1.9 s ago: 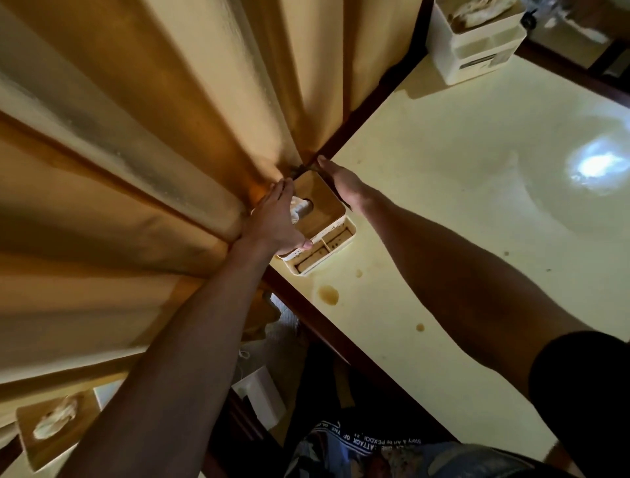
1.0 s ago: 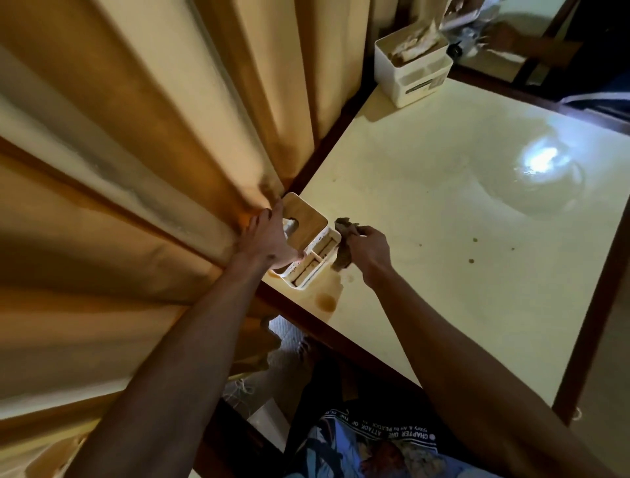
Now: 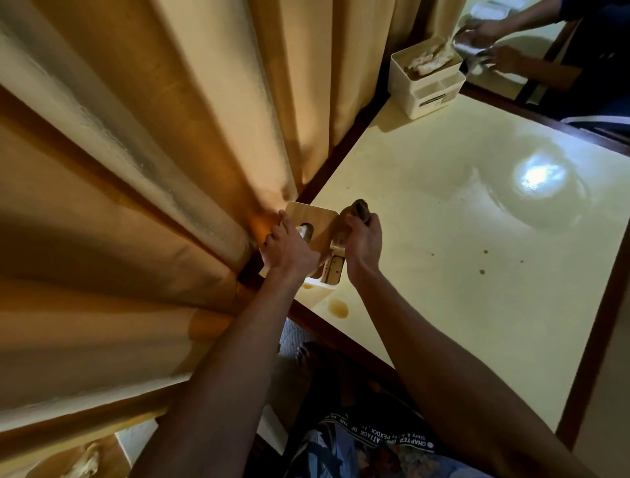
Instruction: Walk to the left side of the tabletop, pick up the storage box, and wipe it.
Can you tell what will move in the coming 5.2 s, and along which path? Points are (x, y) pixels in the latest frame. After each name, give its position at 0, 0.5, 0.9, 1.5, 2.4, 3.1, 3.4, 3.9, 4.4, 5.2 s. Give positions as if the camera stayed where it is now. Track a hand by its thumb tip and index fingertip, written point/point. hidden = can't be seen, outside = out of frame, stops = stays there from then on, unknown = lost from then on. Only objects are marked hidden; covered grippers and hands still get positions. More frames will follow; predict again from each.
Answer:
brown cleaning cloth: (351, 219) (341, 224) (338, 232) (337, 222) (343, 250) (324, 257) (328, 253) (334, 253) (355, 245) (321, 284)
left hand: (325, 252)/(278, 211) (301, 241)/(278, 208) (331, 256)/(281, 210) (335, 254)/(280, 208) (315, 253)/(277, 210) (312, 258)/(278, 209) (311, 259)/(278, 209) (316, 258)/(280, 208) (316, 257)/(279, 208) (311, 250)/(265, 214)
right hand: (350, 219)/(350, 221) (333, 229)/(331, 233) (336, 221)/(330, 220) (340, 211)/(333, 211) (346, 243)/(338, 257) (326, 252)/(317, 260) (327, 242)/(317, 252) (333, 246)/(326, 256) (349, 248)/(347, 256) (337, 278)/(327, 278)

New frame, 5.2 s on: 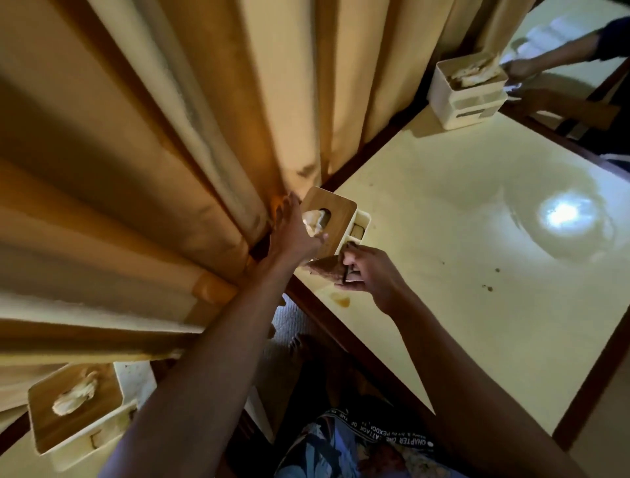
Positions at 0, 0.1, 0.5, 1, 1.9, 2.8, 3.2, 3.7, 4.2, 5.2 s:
white tissue storage box with wooden lid: (329, 224) (326, 225) (322, 224) (318, 230) (316, 220) (332, 206) (346, 203) (346, 214) (348, 209) (388, 211)
brown cleaning cloth: (331, 266) (331, 264) (298, 250) (251, 230) (295, 199) (301, 269) (309, 270) (307, 271) (275, 226) (355, 294)
left hand: (326, 234)/(289, 193) (312, 230)/(286, 202) (310, 276)/(293, 242) (256, 233)/(257, 232) (292, 206)/(298, 207) (315, 289)/(308, 282) (326, 285)/(309, 262) (294, 287)/(276, 273) (277, 237)/(273, 224) (366, 316)/(360, 286)
right hand: (346, 263)/(337, 262) (346, 259)/(338, 258) (306, 238)/(296, 249) (291, 253)/(301, 221) (296, 255)/(311, 216) (320, 228)/(332, 198) (332, 227)/(347, 195) (334, 239)/(347, 207) (336, 231)/(352, 205) (374, 230)/(392, 204)

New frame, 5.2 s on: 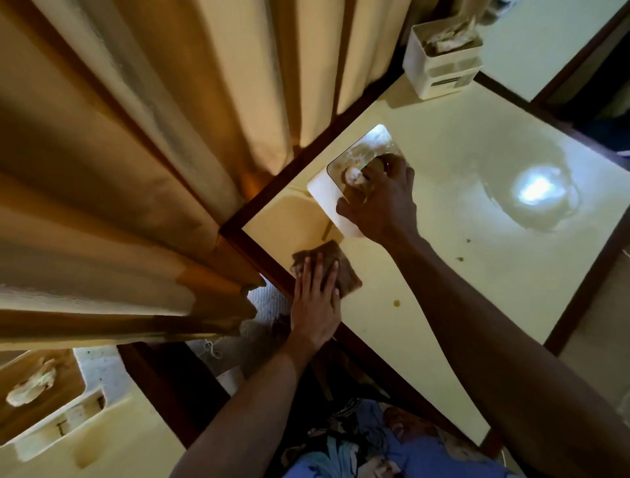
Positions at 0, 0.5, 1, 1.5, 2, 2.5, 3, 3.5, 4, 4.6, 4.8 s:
white tissue storage box with wooden lid: (356, 180) (371, 185) (365, 168) (384, 166) (405, 171) (409, 176) (334, 188) (317, 205) (322, 193) (287, 202) (289, 206)
brown cleaning cloth: (328, 268) (300, 233) (296, 182) (301, 179) (354, 185) (367, 189) (277, 239) (257, 238) (274, 208) (210, 198) (211, 201)
left hand: (338, 289)/(333, 261) (315, 251)/(305, 225) (305, 198)/(302, 179) (305, 196)/(306, 175) (346, 194)/(360, 185) (359, 207)/(379, 190) (283, 258)/(281, 236) (270, 257)/(260, 232) (286, 209)/(283, 206) (185, 185)/(198, 182) (202, 196)/(202, 189)
right hand: (341, 201)/(360, 173) (354, 209)/(374, 176) (343, 183)/(361, 158) (357, 171)/(380, 154) (378, 172)/(403, 161) (383, 180)/(408, 164) (314, 209)/(331, 180) (300, 233)/(315, 205) (299, 213)/(316, 183) (252, 235)/(267, 201) (256, 242)/(264, 205)

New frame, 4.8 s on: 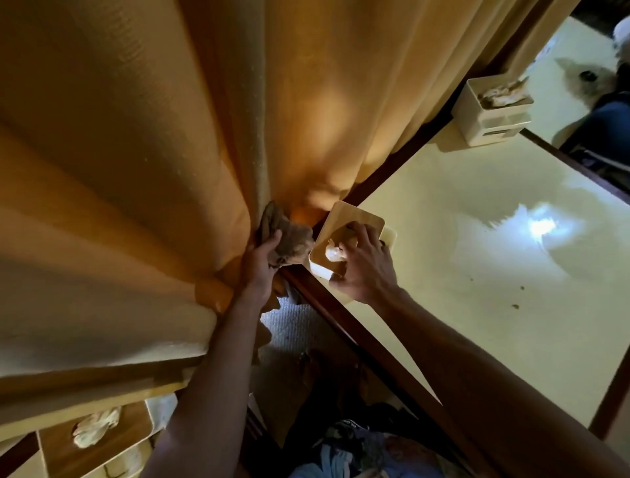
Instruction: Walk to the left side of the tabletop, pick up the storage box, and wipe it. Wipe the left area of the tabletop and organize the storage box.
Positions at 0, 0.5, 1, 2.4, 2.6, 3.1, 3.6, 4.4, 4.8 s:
white tissue storage box with wooden lid: (100, 436) (100, 436) (100, 436) (100, 436) (107, 435) (132, 410) stops
brown cleaning cloth: (286, 237) (309, 273) (385, 454) outside outside outside outside outside (199, 471)
left hand: (283, 232)/(275, 223) (294, 257)/(289, 253) (366, 448)/(370, 430) outside outside outside/(34, 404) outside/(24, 408) outside/(22, 408) outside/(22, 410)
right hand: (329, 281)/(337, 244) (352, 288)/(371, 233) (398, 420)/(379, 425) outside outside outside/(148, 472) outside outside outside/(185, 460)

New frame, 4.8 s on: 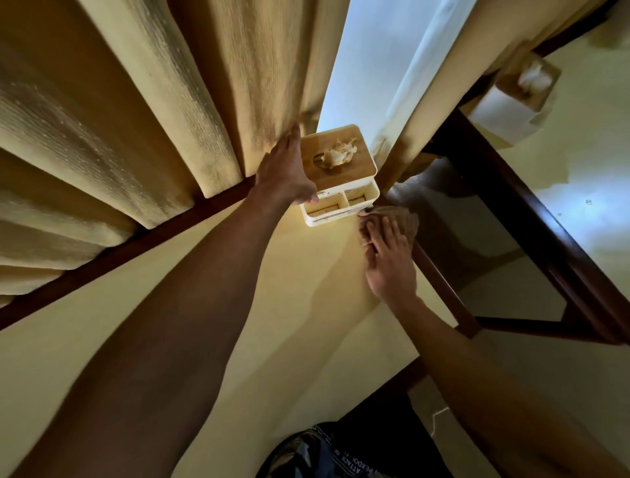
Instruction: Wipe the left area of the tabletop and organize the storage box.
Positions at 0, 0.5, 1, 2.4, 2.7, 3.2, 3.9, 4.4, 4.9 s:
brown cleaning cloth: (390, 226) (381, 208) (401, 176) (356, 120) (376, 152) (374, 200) (309, 239) (301, 264) (264, 232)
left hand: (317, 201)/(292, 122) (316, 204)/(296, 130) (327, 202)/(299, 124) (328, 200)/(300, 131) (328, 198)/(299, 132) (326, 197)/(298, 133) (321, 161)/(285, 135) (288, 259)/(303, 250) (279, 232)/(265, 232)
right hand: (370, 245)/(373, 221) (381, 231)/(381, 206) (400, 170)/(389, 167) (370, 109)/(353, 125) (373, 168)/(359, 168) (360, 202)/(379, 200) (327, 238)/(316, 233) (294, 220)/(297, 217) (340, 194)/(331, 144)

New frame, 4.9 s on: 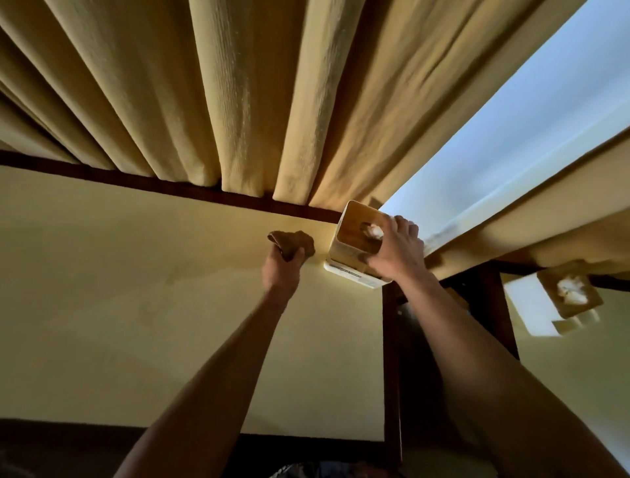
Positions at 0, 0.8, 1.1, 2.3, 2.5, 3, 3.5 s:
white tissue storage box with wooden lid: (366, 242) (367, 238) (364, 237) (368, 242) (370, 244) (386, 242) (391, 245)
brown cleaning cloth: (292, 243) (329, 223) (355, 199) (330, 273) (329, 266) (342, 257) (360, 260)
left hand: (302, 251)/(293, 245) (343, 218)/(342, 217) (355, 195)/(363, 196) (364, 267)/(333, 262) (342, 273)/(333, 263) (363, 236)/(362, 234) (342, 225)/(346, 230)
right hand: (363, 258)/(380, 221) (373, 249)/(373, 239) (363, 251)/(370, 233) (360, 251)/(375, 237) (364, 250)/(381, 239) (371, 231)/(383, 246) (382, 228)/(391, 245)

